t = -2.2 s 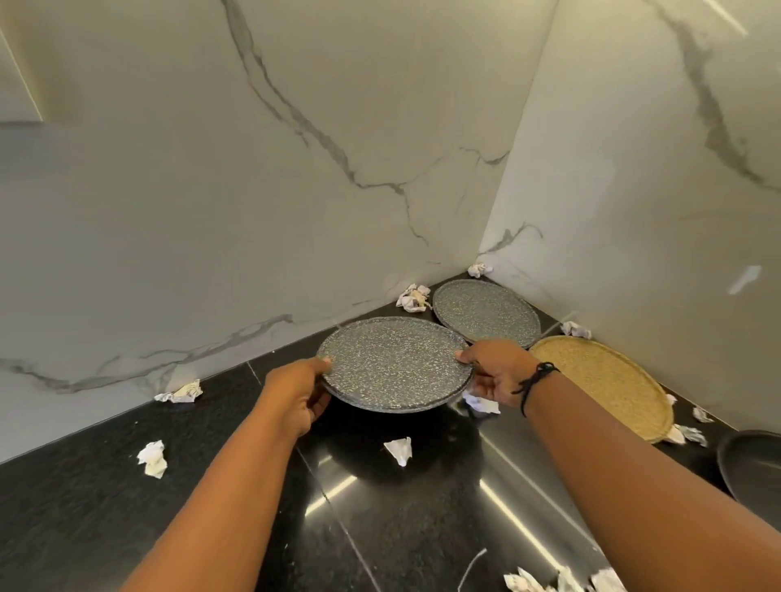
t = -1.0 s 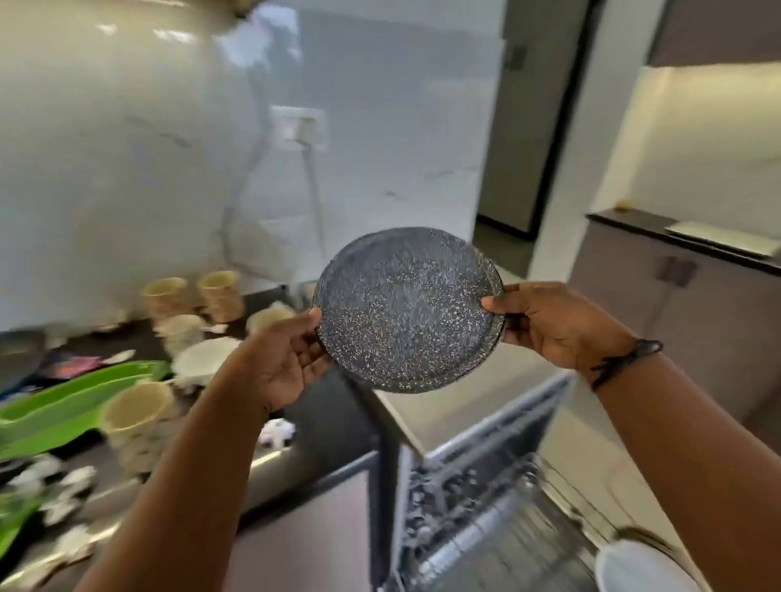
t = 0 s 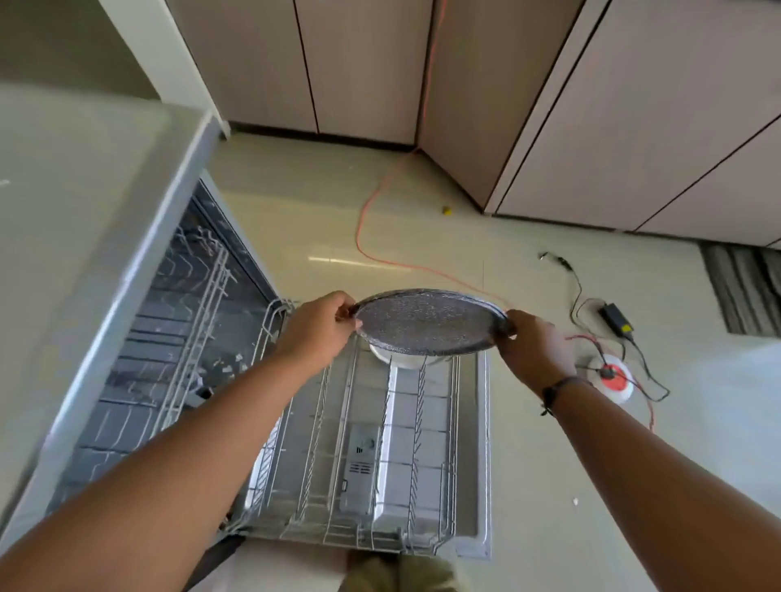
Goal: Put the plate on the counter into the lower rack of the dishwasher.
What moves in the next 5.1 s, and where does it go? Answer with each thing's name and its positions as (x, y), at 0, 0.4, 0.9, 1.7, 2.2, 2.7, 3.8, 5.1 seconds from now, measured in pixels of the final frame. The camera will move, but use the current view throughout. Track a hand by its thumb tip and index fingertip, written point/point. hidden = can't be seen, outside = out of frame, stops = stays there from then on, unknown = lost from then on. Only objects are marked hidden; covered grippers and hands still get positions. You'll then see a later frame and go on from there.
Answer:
gray speckled plate: (430, 322) (407, 330) (402, 340) (412, 357) stops
left hand: (361, 320)/(357, 311) (361, 333)/(356, 328) (364, 334)/(358, 330) (364, 408)/(349, 384) outside unknown
right hand: (501, 329)/(504, 336) (460, 334)/(455, 338) (452, 347)/(447, 351) (440, 391)/(443, 374) (349, 522)/(327, 487) outside unknown

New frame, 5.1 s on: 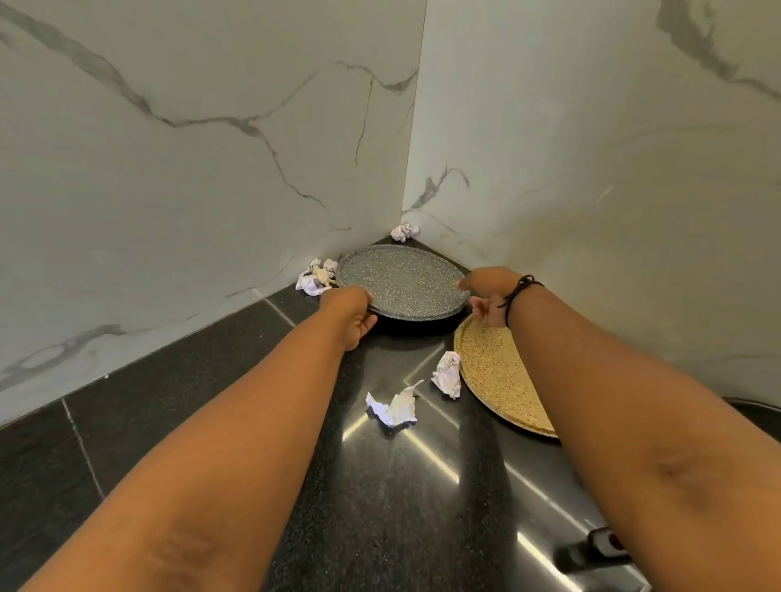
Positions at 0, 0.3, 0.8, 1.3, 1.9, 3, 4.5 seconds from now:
gray speckled plate: (402, 282) (413, 271) (680, 252) hidden hidden hidden hidden
left hand: (371, 298)/(366, 294) (373, 299)/(373, 296) (527, 330)/(526, 296) unknown
right hand: (459, 294)/(468, 291) (479, 279)/(485, 278) outside unknown

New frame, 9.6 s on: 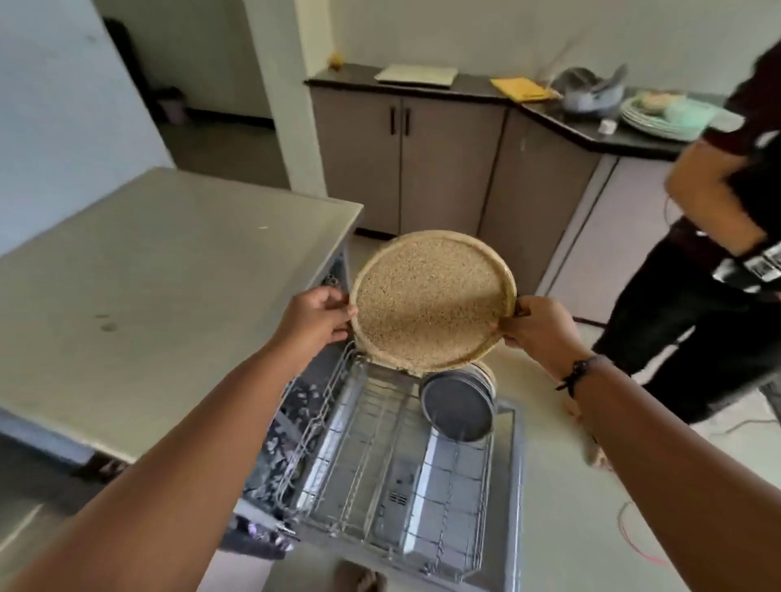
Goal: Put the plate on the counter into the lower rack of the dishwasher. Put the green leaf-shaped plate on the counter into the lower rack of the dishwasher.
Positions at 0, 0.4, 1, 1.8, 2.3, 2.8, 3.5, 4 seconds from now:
tan speckled plate: (432, 300) (447, 351) (459, 403) (454, 418) stops
left hand: (355, 312)/(352, 302) (391, 341)/(389, 336) (420, 387)/(417, 386) (430, 402)/(423, 395) (417, 453)/(407, 443) (330, 560)/(310, 531) unknown
right hand: (497, 329)/(501, 330) (504, 360)/(506, 369) (506, 412)/(500, 414) (498, 425)/(487, 421) (468, 459)/(470, 439) (396, 521)/(380, 487) unknown

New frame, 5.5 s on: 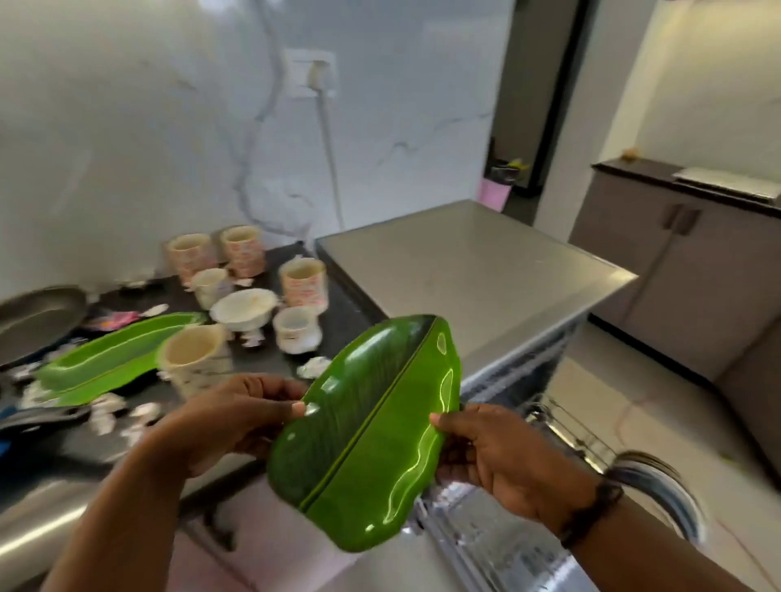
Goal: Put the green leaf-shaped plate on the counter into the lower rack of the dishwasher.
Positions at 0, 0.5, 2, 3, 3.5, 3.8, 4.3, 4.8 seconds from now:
green leaf-shaped plate: (370, 427) (704, 346) (588, 400) (578, 426) stops
left hand: (312, 423)/(321, 411) (638, 339)/(635, 326) (566, 388)/(561, 389) (567, 464)/(553, 439) (518, 490)/(485, 469) outside/(350, 563) outside (9, 393)/outside
right hand: (431, 423)/(420, 430) (763, 371)/(753, 354) (609, 413)/(606, 416) (589, 460)/(601, 446) (540, 515)/(530, 476) (453, 577)/(432, 523) outside/(40, 587) (44, 397)/(59, 390)

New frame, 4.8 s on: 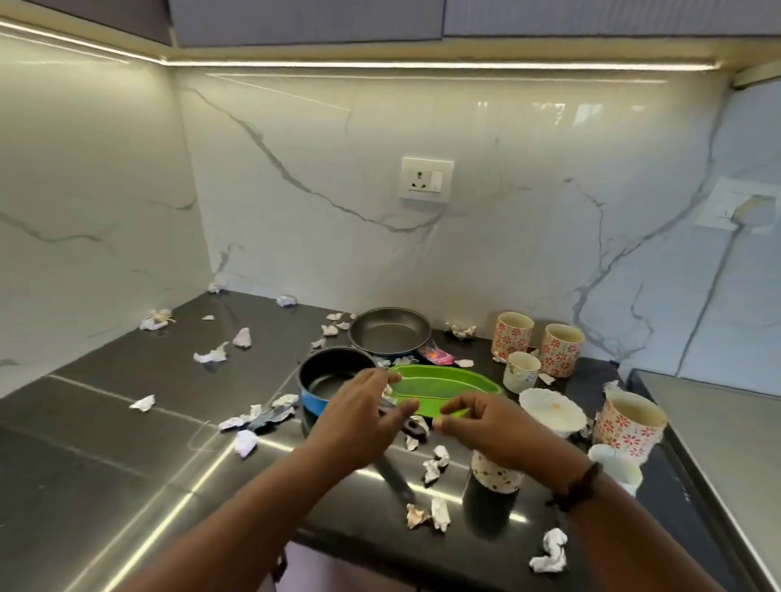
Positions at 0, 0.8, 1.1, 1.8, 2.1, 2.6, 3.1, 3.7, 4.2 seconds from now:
green leaf-shaped plate: (439, 388) (446, 397) (443, 397) (472, 310) (527, 235) outside hidden outside outside
left hand: (415, 402)/(401, 376) (419, 377)/(413, 365) (413, 369)/(413, 360) (427, 310)/(428, 312) (470, 259)/(464, 262) outside outside outside outside
right hand: (433, 421)/(437, 419) (489, 372)/(488, 374) (487, 365)/(484, 366) (481, 250)/(493, 251) (556, 168)/(610, 119) outside unknown

